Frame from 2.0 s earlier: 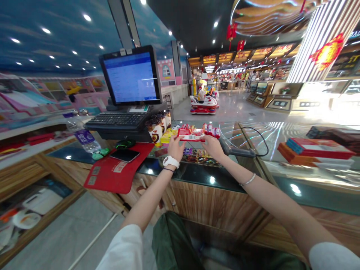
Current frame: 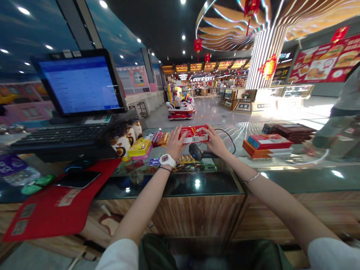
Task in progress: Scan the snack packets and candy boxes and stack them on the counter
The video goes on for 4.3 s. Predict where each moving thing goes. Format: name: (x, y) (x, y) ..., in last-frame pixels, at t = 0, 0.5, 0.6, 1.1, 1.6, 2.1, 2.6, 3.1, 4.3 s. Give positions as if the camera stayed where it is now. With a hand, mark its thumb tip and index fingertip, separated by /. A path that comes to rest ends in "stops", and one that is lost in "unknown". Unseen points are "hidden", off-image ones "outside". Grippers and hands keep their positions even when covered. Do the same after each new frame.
red snack box: (194, 134) (192, 134) (192, 134) (187, 134) stops
black handheld barcode scanner: (199, 153) (199, 153) (199, 153) (200, 152) (200, 152) (205, 139) (204, 141) (204, 141) (197, 152)
left hand: (184, 144)/(189, 133) (184, 143)/(187, 133) (183, 143)/(185, 133) (180, 143)/(182, 133) (180, 143)/(181, 135) (178, 142)/(179, 134) stops
right hand: (206, 141)/(200, 129) (205, 142)/(199, 128) (205, 141)/(199, 127) (204, 163)/(199, 145) (206, 159)/(198, 149) (206, 147)/(206, 139) (206, 148)/(209, 143) (205, 148)/(209, 144) (202, 159)/(197, 151)

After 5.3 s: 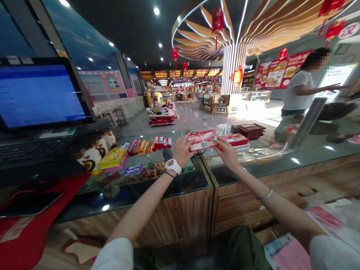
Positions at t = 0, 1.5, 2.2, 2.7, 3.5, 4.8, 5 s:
red snack box: (202, 140) (231, 137) (231, 136) (223, 127) stops
stack of orange, white and red snack boxes: (236, 143) (236, 143) (236, 143) (236, 143) (236, 143) (222, 132) (221, 131)
left hand: (195, 151)/(195, 141) (227, 140)/(225, 136) (226, 145)/(225, 138) (225, 155)/(219, 142) (229, 158)/(222, 150) (220, 142)/(215, 137) (220, 142)/(215, 138)
right hand: (215, 147)/(212, 141) (245, 139)/(243, 134) (249, 144)/(245, 136) (246, 149)/(247, 137) (230, 155)/(233, 148) (221, 141)/(222, 138) (221, 141)/(222, 138)

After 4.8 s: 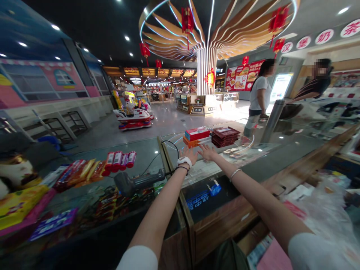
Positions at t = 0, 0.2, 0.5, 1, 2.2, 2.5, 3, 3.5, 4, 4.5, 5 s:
purple candy stick: (55, 220) (55, 220) (55, 220) (55, 220) (55, 220) (55, 220) (61, 237) (54, 223) (108, 182) (129, 168) (131, 172)
left hand: (197, 152)/(191, 147) (197, 153)/(192, 147) (194, 153)/(191, 147) (189, 161)/(188, 149) (56, 237)/(58, 214) (58, 239)/(62, 217) (61, 238)/(69, 223) (61, 222)/(61, 214) (108, 183)/(110, 176) (130, 171)/(130, 166) (131, 174)/(130, 168)
right hand: (198, 151)/(199, 146) (198, 151)/(199, 146) (198, 151)/(199, 145) (195, 155)/(195, 144) (81, 238)/(72, 215) (72, 239)/(69, 218) (81, 229)/(78, 222) (80, 212)/(76, 206) (126, 175)/(120, 169) (142, 165)/(137, 159) (140, 168)/(139, 167)

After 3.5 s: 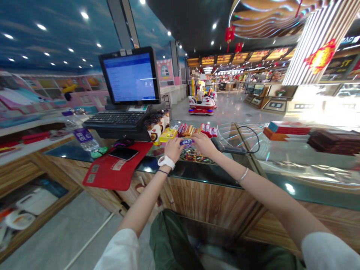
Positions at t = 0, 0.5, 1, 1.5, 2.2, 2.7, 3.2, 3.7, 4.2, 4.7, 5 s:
black handheld barcode scanner: (223, 147) (223, 147) (223, 147) (223, 147) (223, 147) (223, 147) (223, 147) (220, 141) (229, 132) (227, 134) (226, 134)
purple candy stick: (187, 142) (212, 132) (223, 129) (224, 132) (223, 132) (219, 129) (216, 128) (214, 127) stops
left hand: (185, 144)/(184, 141) (209, 134)/(209, 131) (220, 132)/(221, 129) (220, 134)/(221, 130) (217, 133)/(219, 132) (211, 131)/(213, 129) (208, 130)/(210, 129) (206, 130)/(208, 129) stops
right hand: (192, 144)/(190, 140) (219, 133)/(214, 129) (229, 131)/(226, 126) (227, 132)/(226, 132) (228, 132)/(226, 132) (227, 142)/(225, 132) (224, 155)/(221, 140) (226, 148)/(221, 138) (229, 139)/(230, 134) (227, 141)/(229, 138) (227, 142)/(229, 139)

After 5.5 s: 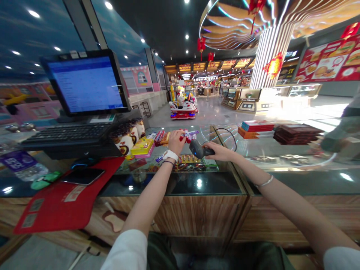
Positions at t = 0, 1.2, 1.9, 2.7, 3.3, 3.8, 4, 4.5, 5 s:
purple candy stick: (191, 133) (204, 134) (253, 136) (266, 123) (263, 125) (246, 126) (245, 124) (246, 124) (248, 129)
left hand: (184, 137)/(186, 135) (200, 137)/(199, 134) (246, 150)/(249, 140) (248, 134)/(245, 122) (248, 133)/(246, 123) (242, 137)/(243, 128) (241, 137)/(242, 127) (242, 136)/(244, 127) (242, 135)/(246, 126)
right hand: (206, 158)/(202, 149) (213, 137)/(208, 133) (259, 140)/(255, 139) (267, 128)/(266, 127) (265, 130)/(265, 130) (247, 129)/(248, 129) (246, 128)/(245, 129) (251, 131)/(247, 126) (256, 134)/(254, 129)

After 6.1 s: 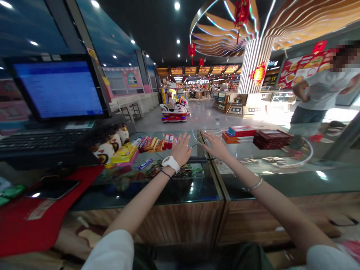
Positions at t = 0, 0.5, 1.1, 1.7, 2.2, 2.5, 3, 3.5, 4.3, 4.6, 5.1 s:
black handheld barcode scanner: (184, 158) (184, 158) (184, 158) (184, 158) (184, 158) (184, 158) (184, 158) (184, 158) (183, 160) (184, 155) (187, 146)
purple candy stick: (146, 164) (146, 164) (146, 164) (150, 165) (170, 147) (183, 142) (185, 143) (185, 144) (175, 141) (174, 140) (172, 141)
left hand: (190, 148)/(190, 137) (148, 166)/(148, 156) (144, 174)/(146, 167) (145, 170)/(147, 168) (164, 150)/(168, 146) (179, 145)/(181, 142) (180, 144)/(181, 144) (181, 146)/(182, 145) (169, 145)/(171, 143) (167, 144)/(169, 142) (166, 145)/(168, 143)
right hand: (203, 145)/(201, 135) (161, 165)/(154, 152) (156, 170)/(149, 163) (157, 164)/(153, 164) (176, 149)/(171, 146) (188, 144)/(184, 142) (192, 145)/(188, 143) (191, 145)/(188, 145) (189, 169)/(185, 159) (189, 161)/(186, 157) (186, 153)/(190, 149)

